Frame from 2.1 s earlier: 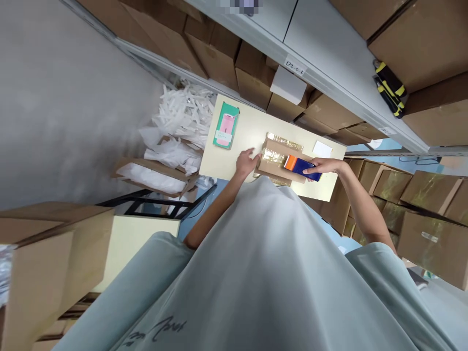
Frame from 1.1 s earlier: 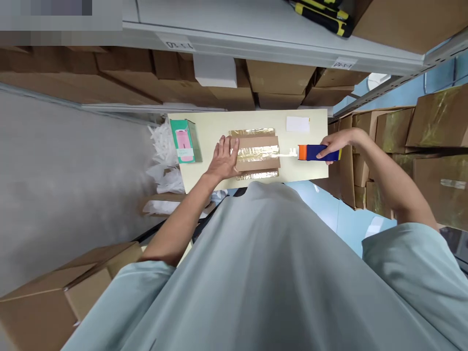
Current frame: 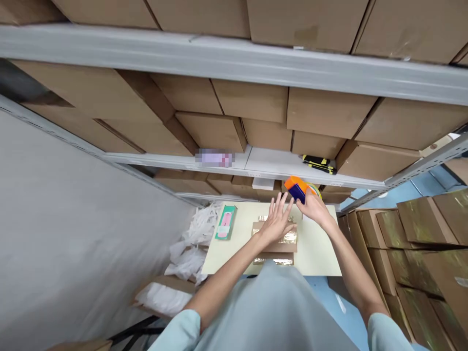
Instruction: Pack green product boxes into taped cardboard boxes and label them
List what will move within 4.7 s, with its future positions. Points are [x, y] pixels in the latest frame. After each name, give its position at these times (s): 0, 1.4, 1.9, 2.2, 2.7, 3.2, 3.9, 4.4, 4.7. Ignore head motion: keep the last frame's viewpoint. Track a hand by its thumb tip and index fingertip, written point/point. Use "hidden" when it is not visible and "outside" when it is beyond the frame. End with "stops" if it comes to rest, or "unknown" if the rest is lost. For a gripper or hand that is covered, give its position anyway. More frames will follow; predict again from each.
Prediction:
small cardboard shipping box: [276, 242] [277, 237] [279, 225] [275, 232] [274, 228] [274, 233] stops
orange and blue tape dispenser: [299, 189] [278, 161] stops
left hand: [294, 225]/[290, 199] [265, 234]/[262, 238] [254, 244]/[258, 239] [258, 243]/[258, 242] [242, 223]/[252, 226] [255, 239]/[250, 233] [255, 251]/[250, 233] [257, 253]/[253, 228] [256, 253]/[253, 229]
right hand: [298, 200]/[303, 194] [293, 232]/[293, 231] [300, 239]/[301, 232] [290, 246]/[293, 237] [302, 227]/[299, 225] [293, 237]/[297, 233] [294, 247]/[300, 240] [292, 252]/[296, 235] [292, 250]/[296, 233]

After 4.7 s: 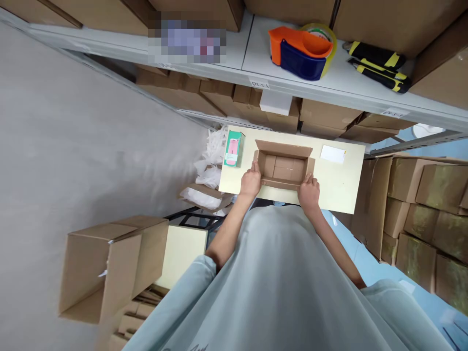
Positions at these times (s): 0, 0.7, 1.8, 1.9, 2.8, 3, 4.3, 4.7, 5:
small cardboard shipping box: [282, 167] [279, 169] [263, 177] [246, 186] [127, 306] [133, 299] stops
crumpled white paper ball: hidden hidden hidden hidden hidden hidden hidden [16, 336] outside
left hand: [262, 183]/[259, 160] [238, 179]/[232, 161] [230, 184]/[231, 187] [215, 200]/[216, 204] [128, 334]/[131, 345] [134, 323]/[135, 332] [109, 310]/[102, 303] stops
right hand: [299, 186]/[306, 171] [279, 184]/[293, 171] [293, 177]/[300, 177] [277, 180]/[284, 178] [128, 278]/[141, 266] [135, 269]/[143, 262] [89, 275]/[90, 263] [89, 278]/[78, 267] [114, 295]/[106, 282]

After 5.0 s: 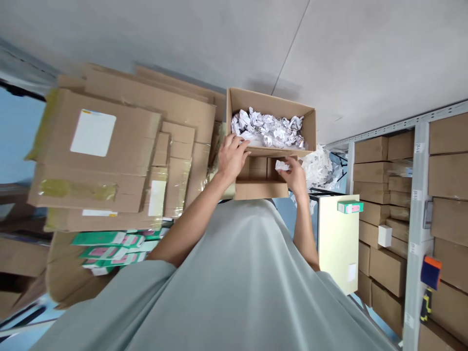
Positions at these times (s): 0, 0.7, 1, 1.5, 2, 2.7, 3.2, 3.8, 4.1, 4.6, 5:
small cardboard shipping box: [262, 175] [262, 174] [262, 174] [262, 173] [263, 175] [263, 177] [263, 173] [263, 175] [277, 189] [338, 239] [351, 253]
crumpled white paper ball: [282, 166] [259, 169] [259, 169] [259, 169] [259, 169] [259, 169] [259, 169] [259, 169] [290, 192] [351, 242] [356, 249]
crumpled white paper ball: hidden hidden [281, 153] [268, 170] [268, 170] [268, 170] [268, 170] [268, 170] [295, 195] [347, 247] [350, 254]
crumpled white paper ball: hidden hidden hidden hidden [282, 129] [272, 163] [275, 169] [275, 169] [290, 188] [337, 244] [347, 258]
left hand: [249, 153]/[252, 143] [248, 152]/[251, 144] [248, 152]/[252, 144] [248, 152]/[251, 143] [248, 152]/[251, 145] [248, 152]/[250, 145] [248, 152]/[251, 145] [242, 163]/[226, 141] [253, 182]/[244, 170] [338, 222]/[337, 214] [352, 234]/[352, 229]
right hand: [281, 170]/[284, 156] [261, 140]/[267, 135] [280, 152]/[281, 144] [284, 147]/[285, 139] [280, 133]/[282, 126] [268, 164]/[269, 156] [286, 149]/[286, 146] [291, 179]/[290, 181] [307, 198]/[301, 204] [348, 263]/[338, 263] [358, 278]/[345, 274]

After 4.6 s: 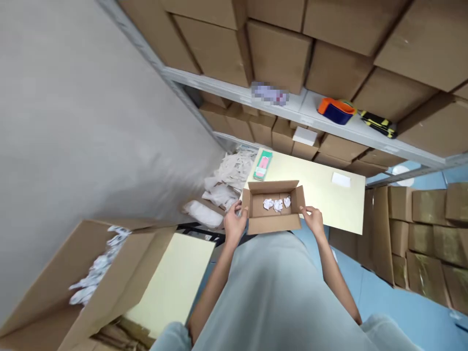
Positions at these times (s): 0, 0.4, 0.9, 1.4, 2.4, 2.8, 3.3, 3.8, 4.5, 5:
small cardboard shipping box: [273, 206] [301, 188] [301, 187] [301, 186] [299, 189] [303, 185] [302, 186] [278, 205] [141, 313] [138, 305]
green and pink product box: [263, 165] [263, 165] [264, 163] [259, 160] [302, 187] [304, 181] [304, 181] [277, 203] [147, 303] [143, 295]
crumpled white paper ball: [268, 204] [297, 184] [293, 186] [293, 186] hidden hidden hidden hidden hidden hidden
crumpled white paper ball: [278, 205] [303, 189] [301, 190] [301, 190] hidden hidden hidden hidden hidden hidden
crumpled white paper ball: [287, 202] [311, 190] [310, 188] [310, 188] hidden hidden hidden hidden hidden hidden
left hand: [245, 208]/[241, 202] [279, 183]/[278, 177] [268, 173]/[255, 169] [260, 172]/[255, 168] [288, 188]/[295, 182] [289, 180]/[292, 171] [281, 181]/[281, 182] [248, 208]/[249, 208] outside outside
right hand: [301, 207]/[300, 214] [325, 197]/[320, 206] [326, 193]/[327, 198] [329, 188]/[330, 192] [312, 188]/[308, 187] [322, 190]/[322, 185] [327, 195]/[326, 198] [307, 204]/[309, 209] [164, 271]/[185, 260] [156, 263]/[169, 257]

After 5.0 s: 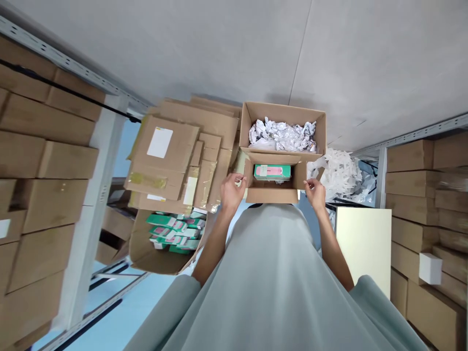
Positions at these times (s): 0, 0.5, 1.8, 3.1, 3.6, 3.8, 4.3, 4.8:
small cardboard shipping box: [273, 177] [274, 175] [270, 177] [269, 179] [274, 185] [291, 198] [359, 248] [400, 300]
green and pink product box: [272, 172] [272, 170] [272, 170] [272, 170] [275, 177] [289, 193] [345, 229] [384, 278]
crumpled white paper ball: hidden [293, 141] [273, 170] [273, 170] [277, 189] [287, 205] [333, 236] [365, 275]
crumpled white paper ball: hidden hidden [272, 139] [259, 170] [262, 173] [279, 184] [345, 219] [387, 268]
left hand: [244, 178]/[243, 179] [260, 155]/[260, 144] [259, 154]/[261, 144] [253, 162]/[248, 146] [248, 187]/[250, 192] [262, 191]/[262, 195] [326, 219]/[322, 220] [373, 261]/[372, 255]
right hand: [304, 181]/[304, 184] [288, 139]/[286, 137] [270, 140]/[267, 133] [297, 173]/[299, 171] [303, 194]/[301, 204] [318, 215]/[311, 226] [367, 270]/[348, 266] [391, 318]/[375, 301]

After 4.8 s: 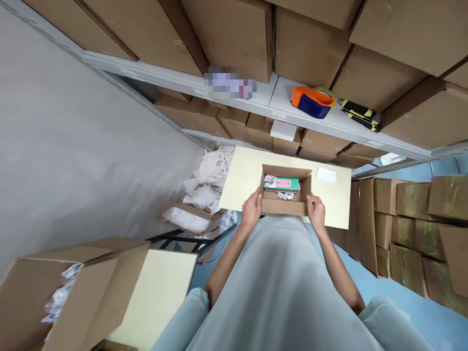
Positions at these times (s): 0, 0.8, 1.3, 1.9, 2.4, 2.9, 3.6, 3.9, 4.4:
orange and blue tape dispenser: [312, 101] [312, 101] [312, 101] [312, 101] [312, 101] [309, 102] [306, 128] [296, 175] [288, 195]
left hand: [260, 195]/[261, 188] [272, 187]/[271, 164] [270, 184]/[268, 178] [272, 183]/[266, 174] [274, 185]/[266, 175] [293, 127]/[291, 111] [291, 160]/[290, 151] [289, 193]/[288, 189] [270, 209]/[263, 188]
right hand: [308, 195]/[304, 195] [302, 190]/[311, 173] [301, 188]/[300, 189] [304, 188]/[302, 189] [305, 190]/[304, 190] [310, 120]/[313, 107] [303, 139]/[303, 131] [291, 190]/[290, 180] [280, 211]/[280, 197]

